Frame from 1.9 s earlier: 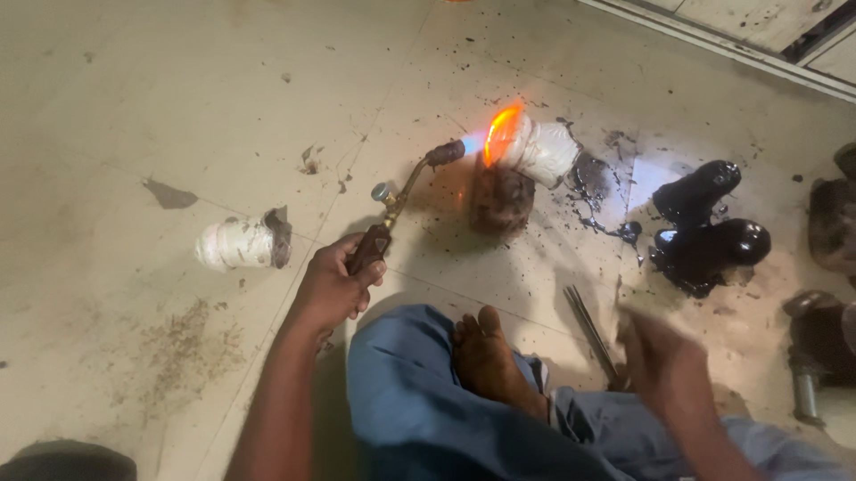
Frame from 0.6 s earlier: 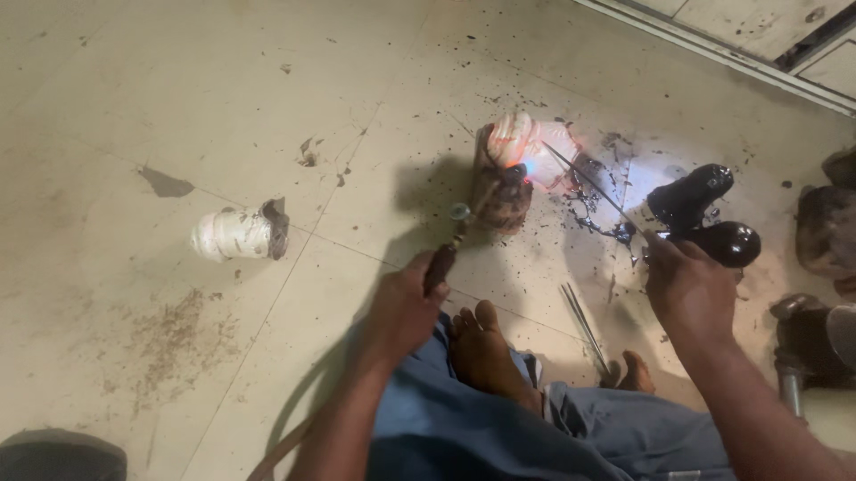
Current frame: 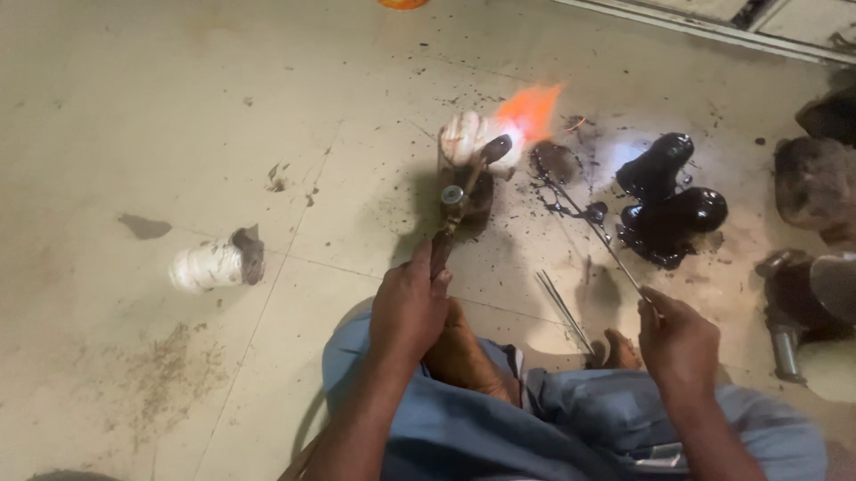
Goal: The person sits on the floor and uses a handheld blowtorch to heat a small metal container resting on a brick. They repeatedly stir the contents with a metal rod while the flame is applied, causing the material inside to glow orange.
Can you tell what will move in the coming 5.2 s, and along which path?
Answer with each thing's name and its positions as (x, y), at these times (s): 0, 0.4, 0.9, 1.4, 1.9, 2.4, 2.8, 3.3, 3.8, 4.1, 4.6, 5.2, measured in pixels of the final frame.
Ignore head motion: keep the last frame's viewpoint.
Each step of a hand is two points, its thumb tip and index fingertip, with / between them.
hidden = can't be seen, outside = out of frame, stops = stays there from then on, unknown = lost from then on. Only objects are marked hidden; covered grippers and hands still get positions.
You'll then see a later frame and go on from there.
brass blowtorch: (453, 212) (463, 226) (471, 222) (467, 249) (453, 254) (425, 242) (398, 249) (259, 227) (284, 232) (276, 236) (293, 233) (320, 238)
long thin metal rod: (622, 265) (610, 215) (620, 227) (599, 289) (550, 322) (532, 318) stops
metal tongs: (567, 315) (567, 315) (567, 315) (567, 315) (567, 315) (547, 301) (553, 297) (528, 205) (509, 192) (506, 164) (502, 164) (503, 156)
white cylindrical container: (481, 142) (481, 142) (481, 142) (481, 142) (481, 142) (481, 142) (481, 142) (481, 142) (481, 142) (463, 133) (446, 152) (450, 144)
left hand: (448, 277)/(430, 241) (451, 284)/(435, 248) (458, 285)/(441, 246) (456, 314)/(438, 280) (440, 319)/(420, 286) (412, 306)/(400, 279) (383, 315)/(368, 279) (281, 298)/(251, 274) (296, 300)/(271, 275) (288, 309)/(264, 286) (297, 301)/(276, 274) (322, 302)/(304, 278)
right hand: (643, 300)/(646, 285) (624, 240)/(619, 226) (634, 256)/(630, 241) (606, 334)/(600, 314) (548, 355)/(544, 332) (552, 324)/(562, 296) (565, 318)/(570, 315) (539, 223)/(538, 213) (524, 204)/(515, 196) (533, 184)/(522, 183) (521, 179)/(515, 180) (521, 176)/(518, 180)

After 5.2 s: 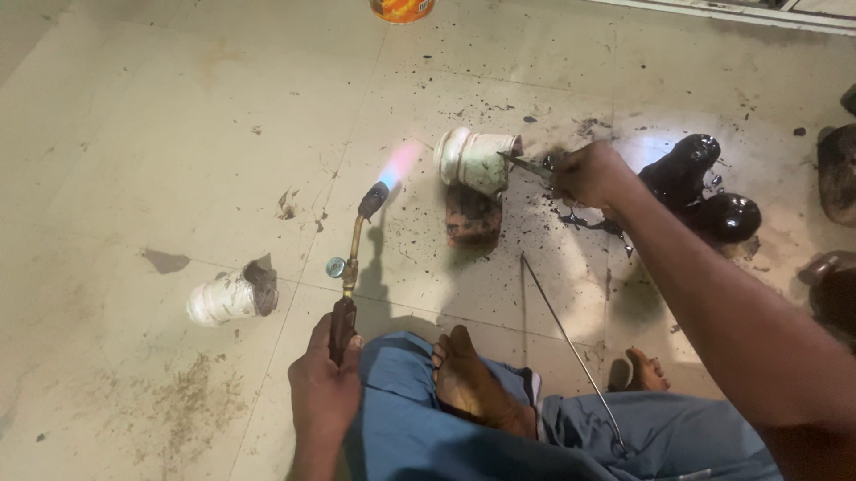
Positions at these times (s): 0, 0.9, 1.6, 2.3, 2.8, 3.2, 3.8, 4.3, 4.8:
brass blowtorch: (350, 273) (370, 273) (399, 239) (451, 267) (448, 267) (454, 277) (430, 270) (333, 260) (305, 272)
metal tongs: (538, 168) (550, 190) (656, 325) (660, 320) (648, 328) (646, 326) (646, 302) (551, 212) (532, 204)
left hand: (357, 339)/(337, 314) (372, 343)/(354, 307) (394, 311)/(376, 276) (442, 337)/(421, 303) (438, 341)/(415, 307) (442, 346)/(426, 313) (425, 343)/(402, 312) (352, 336)/(327, 302) (325, 349)/(295, 319)
right hand: (559, 186)/(555, 191) (571, 204)/(573, 201) (649, 339)/(660, 343) (632, 337)/(649, 338) (635, 340)/(643, 330) (639, 339)/(641, 327) (635, 326)/(640, 320) (557, 237)/(555, 230) (542, 231)/(536, 223)

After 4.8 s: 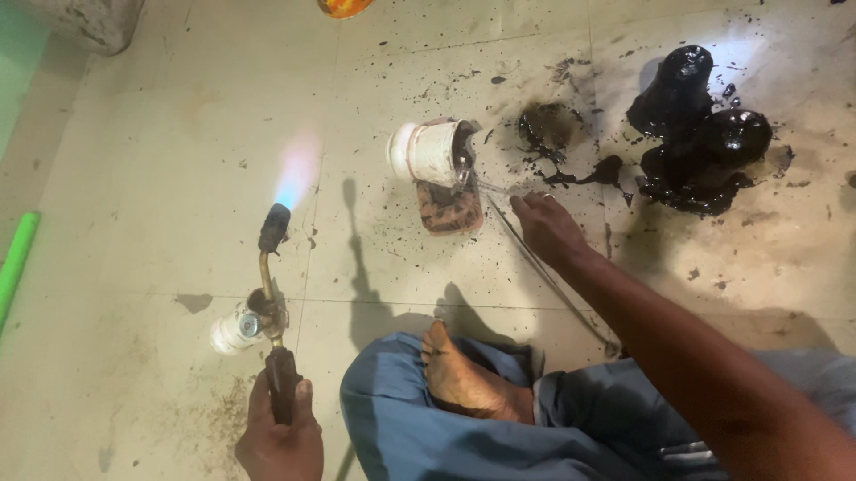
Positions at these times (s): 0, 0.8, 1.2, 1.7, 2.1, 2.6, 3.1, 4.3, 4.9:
brass blowtorch: (273, 317) (325, 305) (360, 301) (366, 300) (338, 313) (373, 312) (361, 318) (344, 337) (351, 340)
metal tongs: (498, 188) (456, 207) (447, 228) (496, 269) (535, 254) (612, 296) (601, 302) (593, 293) (595, 290)
left hand: (306, 386)/(273, 363) (342, 374)/(315, 351) (368, 366)/(345, 338) (374, 367)/(353, 338) (352, 376)/(329, 346) (375, 381)/(360, 353) (365, 388)/(351, 355) (348, 409)/(333, 376) (352, 408)/(335, 375)
right hand: (523, 210)/(516, 202) (481, 223)/(472, 216) (477, 236)/(474, 238) (525, 281)/(526, 266) (556, 263)/(561, 229) (633, 315)/(640, 273) (627, 315)/(630, 315) (605, 318)/(607, 310) (594, 309)/(593, 278)

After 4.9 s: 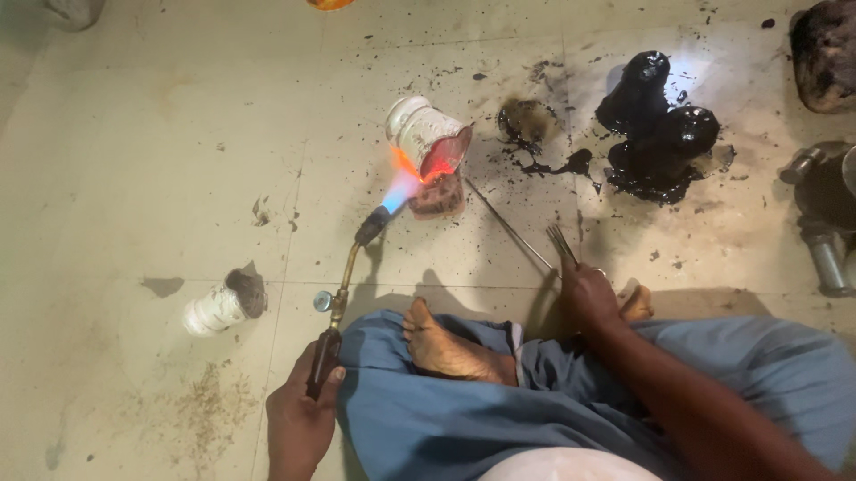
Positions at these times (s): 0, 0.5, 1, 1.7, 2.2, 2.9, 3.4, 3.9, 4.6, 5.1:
brass blowtorch: (340, 302) (332, 299) (355, 295) (359, 287) (351, 282) (344, 239) (327, 239) (316, 201) (301, 195) (331, 196)
long thin metal rod: (530, 246) (564, 262) (543, 258) (537, 259) (520, 247) (556, 259) (560, 262) (565, 264) (568, 266) (568, 271)
left hand: (340, 366)/(323, 335) (335, 363)/(318, 332) (354, 360)/(338, 330) (356, 354)/(341, 324) (353, 348)/(336, 319) (346, 309)/(328, 281) (334, 304)/(318, 277) (315, 256)/(312, 237) (298, 251)/(295, 240) (325, 262)/(314, 237)
right hand: (566, 288)/(566, 258) (601, 295)/(600, 296) (555, 274)/(553, 274) (544, 272)/(546, 270) (533, 266)/(534, 261) (579, 293)/(580, 288) (582, 293)/(582, 288) (591, 304)/(591, 295) (593, 293)/(592, 291) (600, 295)/(597, 292)

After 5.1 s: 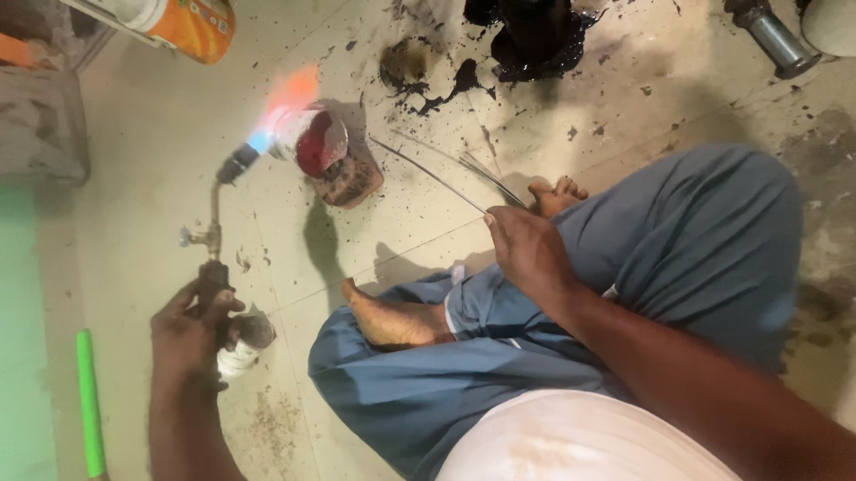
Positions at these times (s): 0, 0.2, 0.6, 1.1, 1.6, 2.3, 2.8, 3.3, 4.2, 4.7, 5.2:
brass blowtorch: (214, 238) (230, 264) (194, 245) (210, 242) (315, 253) (195, 315) (247, 275) (187, 353) (200, 361) (211, 354) (227, 347)
long thin metal rod: (475, 206) (476, 209) (483, 210) (484, 208) (482, 201) (472, 248) (448, 224) stops
metal tongs: (495, 182) (495, 182) (495, 182) (495, 182) (495, 182) (495, 182) (495, 182) (501, 196) (393, 154) (395, 139) (374, 134)
left hand: (230, 295)/(222, 277) (239, 322)/(228, 303) (216, 303)/(205, 287) (232, 302)/(223, 287) (328, 326)/(313, 302) (245, 376)/(209, 361) (296, 370)/(261, 351) (228, 405)/(200, 388) (235, 420)/(206, 402) (245, 410)/(215, 395) (261, 403)/(235, 383)
right hand: (488, 219)/(491, 216) (492, 218)/(493, 217) (490, 221)/(494, 222) (489, 221)/(493, 217) (487, 216)/(492, 215) (463, 287)/(454, 263) (210, 352)/(188, 331) (502, 212)/(512, 182) (411, 166)/(416, 160) (411, 143)/(412, 152) (390, 132)/(386, 152)

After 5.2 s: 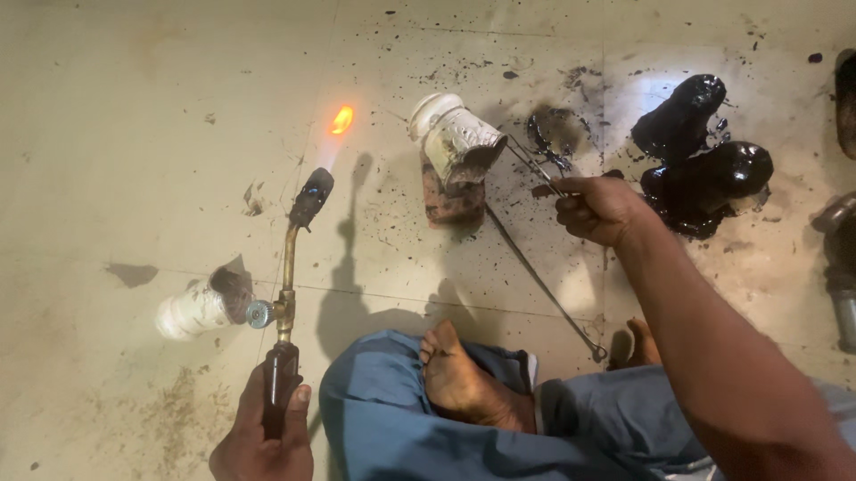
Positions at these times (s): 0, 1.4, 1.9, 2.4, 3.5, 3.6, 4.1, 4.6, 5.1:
brass blowtorch: (285, 309) (309, 291) (342, 253) (336, 250) (325, 230) (330, 230) (375, 236) (364, 230) (365, 231)
metal tongs: (539, 170) (490, 204) (478, 218) (492, 229) (536, 281) (545, 278) (551, 290) hidden hidden
left hand: (303, 393)/(278, 356) (318, 366)/(296, 333) (349, 319)/(329, 291) (343, 322)/(324, 296) (335, 310)/(308, 285) (342, 306)/(311, 279) (370, 312)/(351, 282) (361, 302)/(349, 276) (367, 294)/(352, 273)
right hand: (557, 178)/(537, 191) (503, 212)/(505, 221) (487, 239)/(494, 243) (497, 250)/(506, 252) (494, 320)/(492, 318) (496, 319)/(492, 316) (424, 283)/(420, 224) (358, 226)/(367, 224) (352, 220)/(358, 205)

